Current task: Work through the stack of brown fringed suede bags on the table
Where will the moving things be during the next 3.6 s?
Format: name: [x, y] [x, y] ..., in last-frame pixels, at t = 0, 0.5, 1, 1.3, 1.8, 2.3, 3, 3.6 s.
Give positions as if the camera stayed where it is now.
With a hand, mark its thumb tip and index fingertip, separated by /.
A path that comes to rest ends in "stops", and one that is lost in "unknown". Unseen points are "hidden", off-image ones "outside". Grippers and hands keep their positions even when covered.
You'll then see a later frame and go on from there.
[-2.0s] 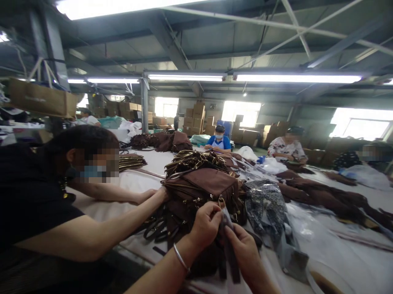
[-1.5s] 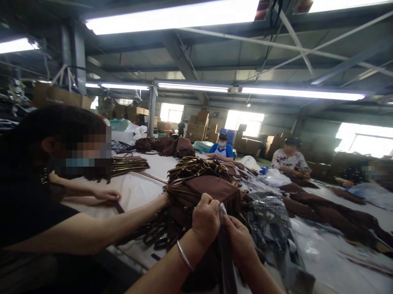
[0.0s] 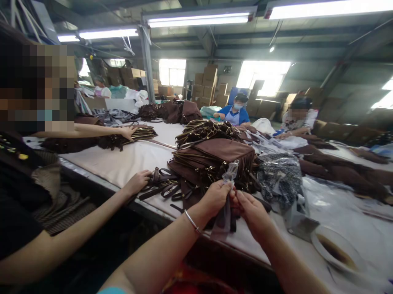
brown bag strap in long clear plastic sleeve: [226, 204] [236, 216] [237, 219] [237, 222] [240, 225] [240, 230] [233, 223] [220, 223]
left hand: [235, 182]/[235, 191] [238, 187]/[241, 196] [238, 189]/[242, 198] [235, 170]/[239, 180] [246, 184]/[245, 193] [239, 160]/[230, 170] [232, 200]/[240, 208] [227, 194]/[228, 202]
right hand: [237, 194]/[231, 198] [234, 207]/[231, 216] [234, 220]/[231, 232] [234, 227]/[235, 242] [237, 229]/[238, 245] [236, 232]/[238, 251] [229, 226]/[228, 240] [237, 196]/[232, 199]

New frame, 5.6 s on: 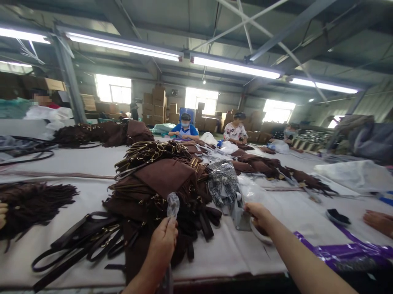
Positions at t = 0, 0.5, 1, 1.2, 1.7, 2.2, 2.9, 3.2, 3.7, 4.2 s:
brown bag strap in long clear plastic sleeve: [169, 247] [169, 248] [164, 256] [164, 254] [167, 250] [166, 250] [168, 275] [168, 276] [170, 270] [170, 269]
left hand: [177, 217]/[177, 226] [177, 217]/[177, 226] [172, 220]/[174, 230] [169, 223]/[172, 232] [165, 230]/[169, 228] [164, 229]/[169, 231] [171, 229]/[173, 236] [171, 229]/[175, 237] [173, 236]/[176, 247] [165, 231]/[166, 235]

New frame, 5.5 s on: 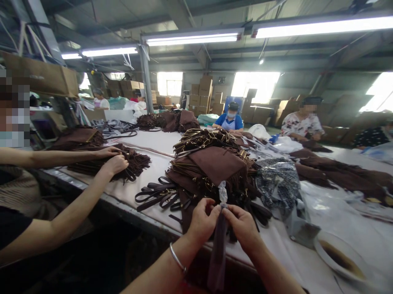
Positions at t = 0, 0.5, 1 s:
left hand: [220, 208]/[219, 206] [226, 217]/[226, 223] [214, 186]/[215, 187]
right hand: [224, 210]/[220, 207] [225, 205]/[222, 207] [231, 207]/[228, 207]

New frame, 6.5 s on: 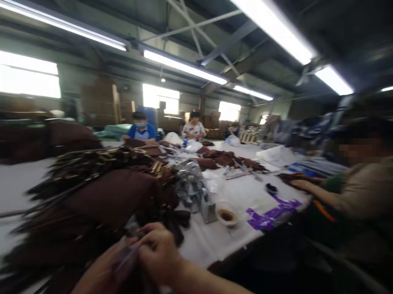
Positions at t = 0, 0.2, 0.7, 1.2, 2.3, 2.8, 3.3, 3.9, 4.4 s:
small clear plastic sleeve: [128, 257] [135, 253] [135, 258] [142, 266] [130, 288] [126, 292] [135, 283] outside outside
left hand: [146, 229]/[153, 230] [129, 240]/[134, 245] [123, 246]/[128, 255] [129, 244]/[131, 249] [119, 258]/[124, 265] [123, 262]/[125, 270] [124, 258]/[121, 273] [124, 259]/[124, 269] [102, 274]/[107, 278]
right hand: [139, 256]/[132, 251] [147, 243]/[145, 248] [149, 246]/[148, 250] [219, 221]/[221, 216] [134, 264]/[138, 271] [132, 265]/[140, 272] [132, 264]/[138, 272] [128, 285]/[128, 288] [110, 273]/[112, 276]

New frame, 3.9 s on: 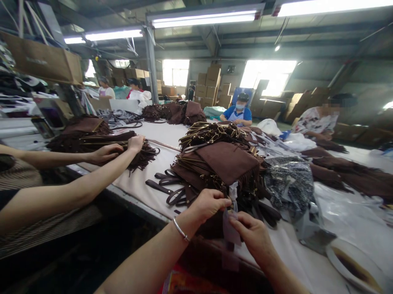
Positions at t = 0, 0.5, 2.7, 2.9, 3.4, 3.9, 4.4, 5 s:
small clear plastic sleeve: [231, 227] [220, 215] [218, 184] [220, 188] [218, 187] [210, 187] [212, 188] [208, 203]
left hand: [231, 202]/[228, 208] [219, 200]/[217, 204] [219, 183]/[216, 191] [224, 183]/[219, 192] [221, 185]/[219, 191] [214, 186]/[217, 192] [213, 188]/[214, 196] [216, 188]/[214, 195]
right hand: [230, 219]/[228, 221] [221, 203]/[217, 205] [228, 190]/[225, 186] [236, 185]/[231, 181] [225, 189]/[221, 191] [216, 182]/[214, 186] [215, 186]/[217, 189] [221, 195]/[215, 190]

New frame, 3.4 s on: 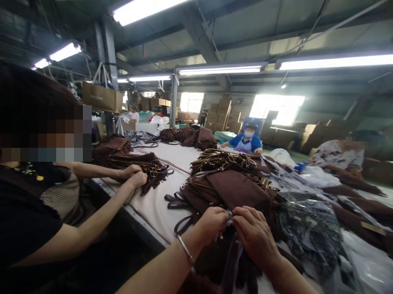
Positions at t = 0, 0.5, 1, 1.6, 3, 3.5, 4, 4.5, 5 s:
small clear plastic sleeve: [229, 217] [221, 216] [222, 217] [219, 234] hidden hidden [227, 220] stops
left hand: [232, 216]/[230, 222] [225, 216]/[228, 224] [223, 218]/[225, 227] [227, 218]/[225, 226] [126, 187]/[135, 184] [145, 194]/[138, 196] [230, 224]/[229, 234] [225, 223]/[226, 230] [224, 225]/[224, 228]
right hand: [236, 221]/[232, 222] [227, 212]/[225, 216] [226, 217]/[228, 220] [232, 227]/[225, 220] unknown

